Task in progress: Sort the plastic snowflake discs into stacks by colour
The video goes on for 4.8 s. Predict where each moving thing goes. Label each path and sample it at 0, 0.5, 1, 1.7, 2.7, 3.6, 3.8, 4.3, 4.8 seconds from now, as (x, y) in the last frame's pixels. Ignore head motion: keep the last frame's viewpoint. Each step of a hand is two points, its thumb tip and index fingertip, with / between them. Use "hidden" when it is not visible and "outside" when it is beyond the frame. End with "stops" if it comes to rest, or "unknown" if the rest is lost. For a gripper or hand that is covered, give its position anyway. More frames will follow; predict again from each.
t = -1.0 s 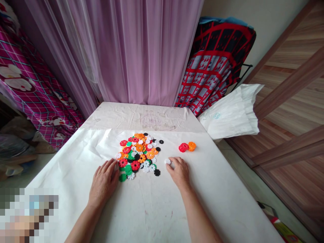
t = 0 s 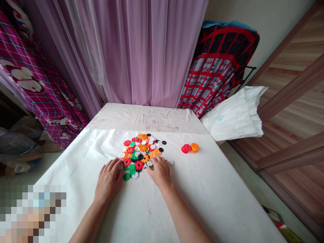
white snowflake disc: (150, 163) (149, 164) (176, 160) (170, 163) (171, 162) (171, 161) (171, 161) hidden hidden
right hand: (149, 165)/(149, 162) (149, 166)/(148, 162) (177, 161)/(176, 159) (169, 165)/(169, 160) (170, 164)/(173, 161) (154, 171)/(153, 167) (157, 170)/(154, 163) stops

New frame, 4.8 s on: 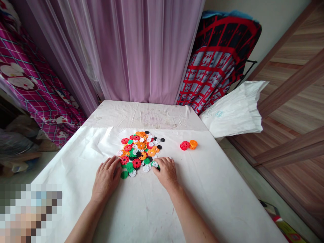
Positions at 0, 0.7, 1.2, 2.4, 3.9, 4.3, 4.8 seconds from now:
white snowflake disc: (155, 164) (169, 159) (169, 159) (168, 159) hidden hidden hidden
white snowflake disc: (146, 168) (146, 168) (146, 168) (146, 168) (172, 160) (169, 159) (169, 160)
right hand: (154, 166)/(153, 162) (169, 160)/(168, 156) (168, 160)/(166, 156) (173, 159)/(174, 155) (170, 161)/(171, 157) (171, 160)/(171, 156) (143, 169)/(142, 159)

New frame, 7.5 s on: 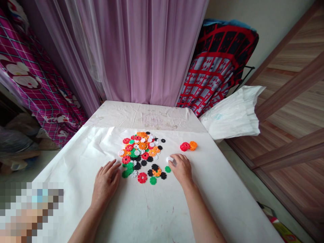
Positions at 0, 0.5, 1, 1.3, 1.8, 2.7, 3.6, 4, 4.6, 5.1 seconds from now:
white snowflake disc: (155, 157) (155, 157) (156, 159) (178, 154) (170, 159) (169, 160) hidden hidden hidden hidden
white snowflake disc: (134, 173) (134, 173) (134, 173) (134, 173) (134, 173) (137, 173) (170, 160) stops
orange snowflake disc: (157, 172) (157, 172) (157, 172) (157, 172) (157, 172) (157, 172) (157, 172) (157, 172) (157, 172) (146, 170)
left hand: (118, 171)/(121, 164) (119, 171)/(121, 165) (119, 171)/(122, 165) (119, 171)/(122, 165) (119, 171)/(122, 166) (119, 171)/(123, 166) (120, 171)/(123, 166) (120, 171)/(123, 166) (137, 185)/(137, 166) (140, 174)/(136, 161)
right hand: (171, 160)/(169, 157) (165, 160)/(163, 159) (156, 159)/(155, 155) (176, 156)/(175, 153) (172, 160)/(169, 157) (137, 175)/(138, 171) (173, 160)/(172, 159) (180, 165)/(174, 166) (167, 173)/(164, 167) (153, 172)/(149, 169)

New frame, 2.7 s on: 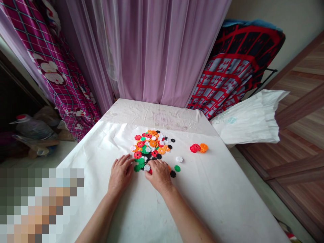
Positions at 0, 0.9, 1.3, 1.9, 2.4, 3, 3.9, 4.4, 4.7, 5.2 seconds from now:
white snowflake disc: (147, 168) (180, 159) stops
red snowflake disc: (152, 173) (152, 173) (152, 173) (152, 173) (149, 168) (147, 165) stops
orange snowflake disc: (166, 169) (166, 169) (166, 169) (166, 169) (157, 166) stops
left hand: (131, 164)/(134, 160) (131, 164)/(134, 160) (132, 164)/(134, 160) (147, 180)/(148, 161) (150, 170)/(147, 157) (131, 161)/(129, 152) stops
right hand: (147, 170)/(148, 167) (182, 160)/(181, 158) (189, 165)/(183, 166) (176, 171)/(173, 165) (163, 168)/(159, 166) (164, 160)/(159, 158) (176, 140)/(174, 137) (174, 142)/(172, 140) (177, 143)/(174, 140) (171, 148)/(167, 145)

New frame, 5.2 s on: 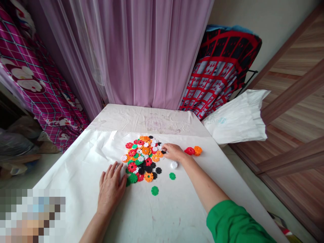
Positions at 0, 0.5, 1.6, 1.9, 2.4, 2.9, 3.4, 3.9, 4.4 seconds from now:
black snowflake disc: (164, 152) (172, 142) (170, 146) stops
green snowflake disc: (173, 176) (173, 176) (173, 176) (173, 176) (172, 176) (178, 143) stops
green snowflake disc: (155, 191) (155, 191) (155, 191) (155, 191) (155, 191) (155, 191) (155, 191) (155, 191) (180, 142)
right hand: (166, 154)/(161, 151) (173, 143)/(171, 142) (170, 148)/(169, 143) (177, 166)/(175, 168) (174, 182)/(173, 177) (179, 145)/(178, 142) (179, 147)/(175, 145) (157, 193)/(155, 190) (180, 144)/(181, 143)

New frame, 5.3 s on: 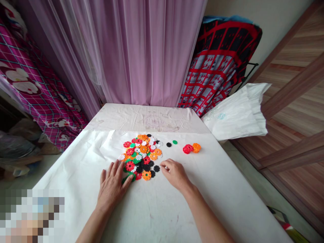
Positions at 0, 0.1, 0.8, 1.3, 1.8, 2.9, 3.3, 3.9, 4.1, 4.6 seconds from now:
black snowflake disc: (156, 168) (156, 168) (163, 160) (169, 143) (169, 144) (168, 145) hidden hidden hidden hidden
black snowflake disc: (152, 173) (152, 173) (152, 173) (152, 173) (152, 173) (172, 146) (169, 143) stops
black snowflake disc: (151, 163) (151, 163) (151, 163) (151, 163) (151, 163) (151, 163) (151, 163) (151, 163) (151, 164) (159, 159)
right hand: (164, 166)/(160, 166) (159, 172)/(156, 166) (162, 162)/(162, 157) (169, 144)/(169, 142) (171, 145)/(170, 142) (171, 148)/(172, 146) (170, 145)/(171, 143) (154, 168)/(150, 167) (146, 171)/(147, 167) (159, 162)/(159, 158)

